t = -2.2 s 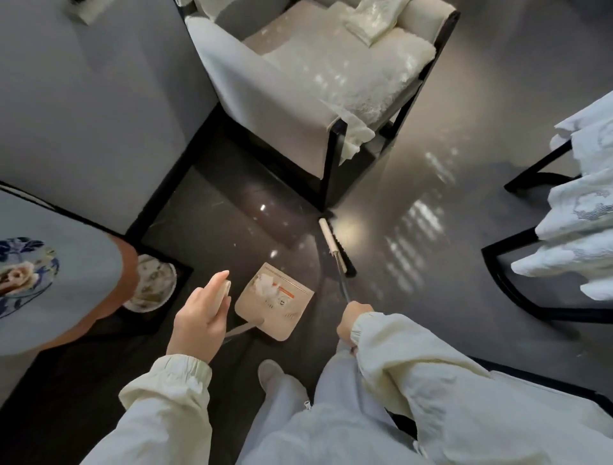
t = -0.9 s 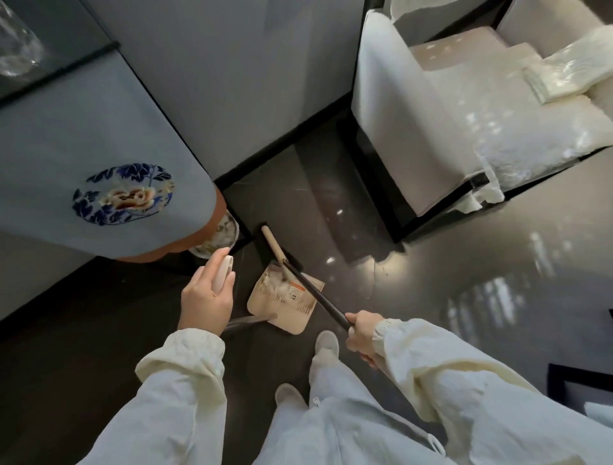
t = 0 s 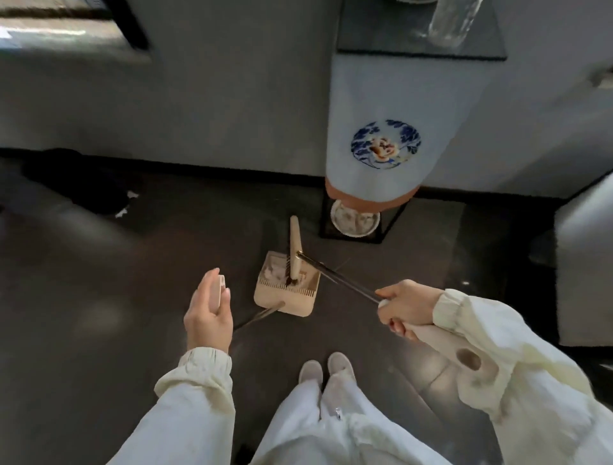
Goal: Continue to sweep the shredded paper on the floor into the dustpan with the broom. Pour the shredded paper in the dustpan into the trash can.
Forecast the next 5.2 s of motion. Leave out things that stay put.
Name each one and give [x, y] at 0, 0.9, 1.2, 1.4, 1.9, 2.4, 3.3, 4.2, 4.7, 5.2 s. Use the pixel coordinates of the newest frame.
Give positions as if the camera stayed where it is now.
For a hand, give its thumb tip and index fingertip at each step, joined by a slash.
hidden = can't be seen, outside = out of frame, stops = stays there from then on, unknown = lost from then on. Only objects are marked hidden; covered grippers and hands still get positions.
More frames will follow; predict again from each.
beige broom with metal pole: [335, 277] outside outside outside outside outside outside outside outside outside
beige long-handled dustpan: [286, 287] outside outside outside outside outside outside outside outside outside
pile of shredded white paper: [280, 274] outside outside outside outside outside outside outside outside outside
left hand: [225, 291]/[216, 272] outside outside outside outside outside outside outside outside outside
right hand: [381, 313]/[372, 303] [51, 337]/[41, 335] outside outside outside outside outside outside outside outside

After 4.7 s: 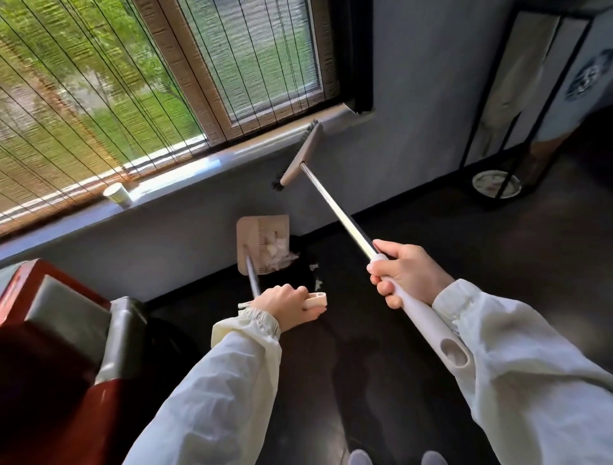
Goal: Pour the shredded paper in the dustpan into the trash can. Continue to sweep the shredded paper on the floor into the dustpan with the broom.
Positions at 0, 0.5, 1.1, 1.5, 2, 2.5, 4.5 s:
beige broom with metal pole: [340, 213] [352, 219] [357, 249] [366, 242] [372, 260] [359, 254] hidden
beige long-handled dustpan: [261, 245] [260, 237] [285, 240] [272, 226] [289, 248] [259, 304] hidden
pile of shredded white paper: [278, 255] [286, 253] [297, 258] [303, 265] [303, 265] [303, 265] hidden
left hand: [321, 305]/[299, 302] [321, 308]/[298, 304] [336, 343]/[316, 329] [314, 319]/[291, 308] [337, 332]/[316, 322] [170, 206]/[167, 250] unknown
right hand: [366, 270]/[372, 240] [378, 275]/[380, 247] [381, 307]/[382, 279] [391, 300]/[391, 270] [402, 323]/[401, 289] [383, 308]/[371, 286] unknown

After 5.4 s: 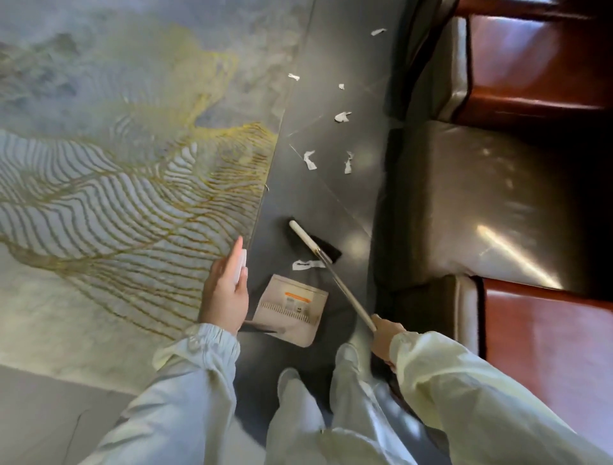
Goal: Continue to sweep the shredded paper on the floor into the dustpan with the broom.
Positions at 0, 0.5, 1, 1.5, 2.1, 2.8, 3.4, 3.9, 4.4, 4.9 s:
beige broom with metal pole: [337, 280] [334, 276] [369, 125] [389, 77] [345, 98] [319, 96] [337, 34] [377, 9] outside outside
beige long-handled dustpan: [289, 311] [282, 275] [313, 143] [327, 90] [315, 81] [286, 85] [298, 36] outside outside outside
left hand: [241, 270]/[236, 240] [243, 243]/[240, 221] [281, 123]/[278, 95] [288, 68]/[281, 40] [282, 62]/[278, 34] [248, 68]/[240, 48] [270, 24]/outside outside outside outside
right hand: [371, 329]/[372, 312] [394, 333]/[372, 298] [395, 161]/[390, 156] [405, 107]/[404, 104] [369, 116]/[361, 119] [342, 118]/[338, 118] [359, 58]/[356, 60] [391, 28]/[391, 30] outside outside

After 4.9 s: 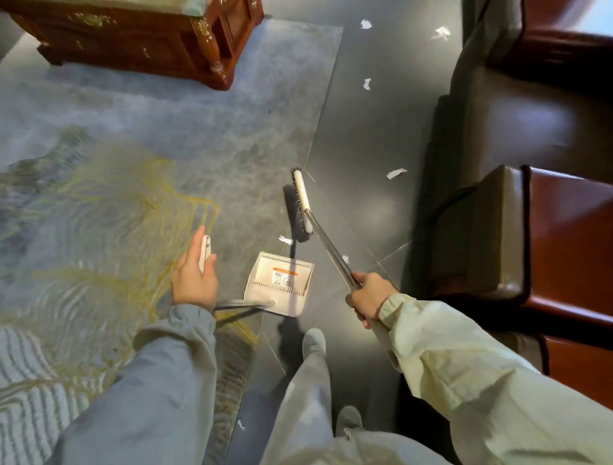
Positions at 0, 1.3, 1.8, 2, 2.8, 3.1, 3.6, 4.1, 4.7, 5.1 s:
beige broom with metal pole: [329, 246] [369, 253] [386, 173] [422, 128] [425, 97] [430, 68] [438, 4] outside outside outside
beige long-handled dustpan: [279, 285] [324, 250] [351, 180] [377, 136] [401, 80] [394, 70] [396, 11] outside outside outside
left hand: [211, 257]/[199, 229] [297, 212]/[301, 189] [320, 144]/[323, 120] [345, 107]/[346, 84] [385, 49]/[387, 26] [375, 45]/[378, 22] outside outside outside outside
right hand: [349, 295]/[346, 279] [386, 304]/[382, 299] [402, 220]/[396, 214] [434, 169]/[439, 159] [457, 113]/[447, 117] [464, 85]/[455, 87] [448, 26]/[446, 29] outside/[445, 1] outside outside

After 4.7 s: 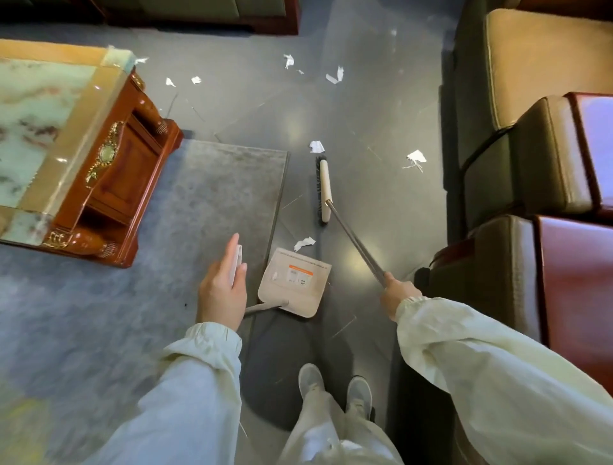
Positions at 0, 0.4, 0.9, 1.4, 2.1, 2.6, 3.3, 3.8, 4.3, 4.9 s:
beige broom with metal pole: [354, 240] [344, 279] [338, 251] [339, 299] [309, 263] [338, 277] [409, 152] [472, 94] [447, 103] [449, 78]
beige long-handled dustpan: [294, 283] [286, 285] [273, 301] [268, 307] [264, 306] [272, 300] [350, 178] [410, 79] [417, 66] [400, 79]
white paper scrap: [305, 244] [305, 244] [305, 244] [281, 262] [265, 266] hidden hidden hidden hidden hidden
crumpled white paper scrap: [416, 158] [416, 158] [416, 158] [416, 158] [416, 158] [416, 158] [416, 158] [416, 158] [372, 190] hidden
left hand: [240, 265]/[237, 236] [247, 237]/[241, 207] [227, 271]/[220, 242] [223, 269]/[215, 239] [219, 281]/[211, 252] [233, 266]/[226, 235] [319, 140]/[321, 115] [381, 58]/[388, 34] [409, 26]/[417, 7] [375, 46]/[377, 25]
right hand: [390, 293]/[387, 273] [393, 324]/[388, 302] [375, 300]/[373, 287] [382, 336]/[378, 325] [345, 310]/[342, 295] [390, 326]/[386, 304] [428, 211]/[427, 197] [478, 132]/[488, 130] [469, 124]/[466, 128] [481, 97]/[470, 106]

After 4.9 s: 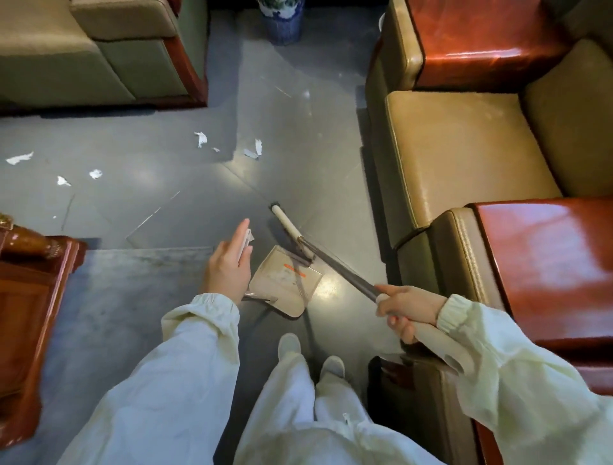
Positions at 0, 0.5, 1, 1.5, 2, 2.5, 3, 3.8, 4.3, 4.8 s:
beige broom with metal pole: [340, 269] [244, 217] [237, 228] [254, 252] [274, 148] [274, 57] [251, 62] [186, 26] [149, 1] [33, 4]
beige long-handled dustpan: [284, 282] [211, 260] [190, 248] [192, 250] [216, 155] [239, 69] [224, 54] [179, 28] [152, 15] [43, 11]
white paper scrap: [248, 236] [248, 236] [244, 240] [242, 233] [240, 225] [250, 187] hidden hidden hidden hidden
left hand: [247, 248]/[245, 221] [173, 251]/[162, 227] [140, 245]/[125, 224] [150, 237]/[135, 215] [178, 146]/[167, 126] [197, 63]/[183, 50] [186, 41]/[176, 30] [141, 26]/[122, 20] [105, 16]/[84, 13] [10, 17]/outside
right hand: [375, 311]/[369, 295] [276, 249]/[267, 236] [275, 252]/[275, 252] [324, 269]/[309, 254] [315, 166]/[310, 161] [306, 63]/[302, 68] [294, 49]/[281, 61] [221, 19]/[216, 29] outside/[175, 4] [87, 2]/[74, 9]

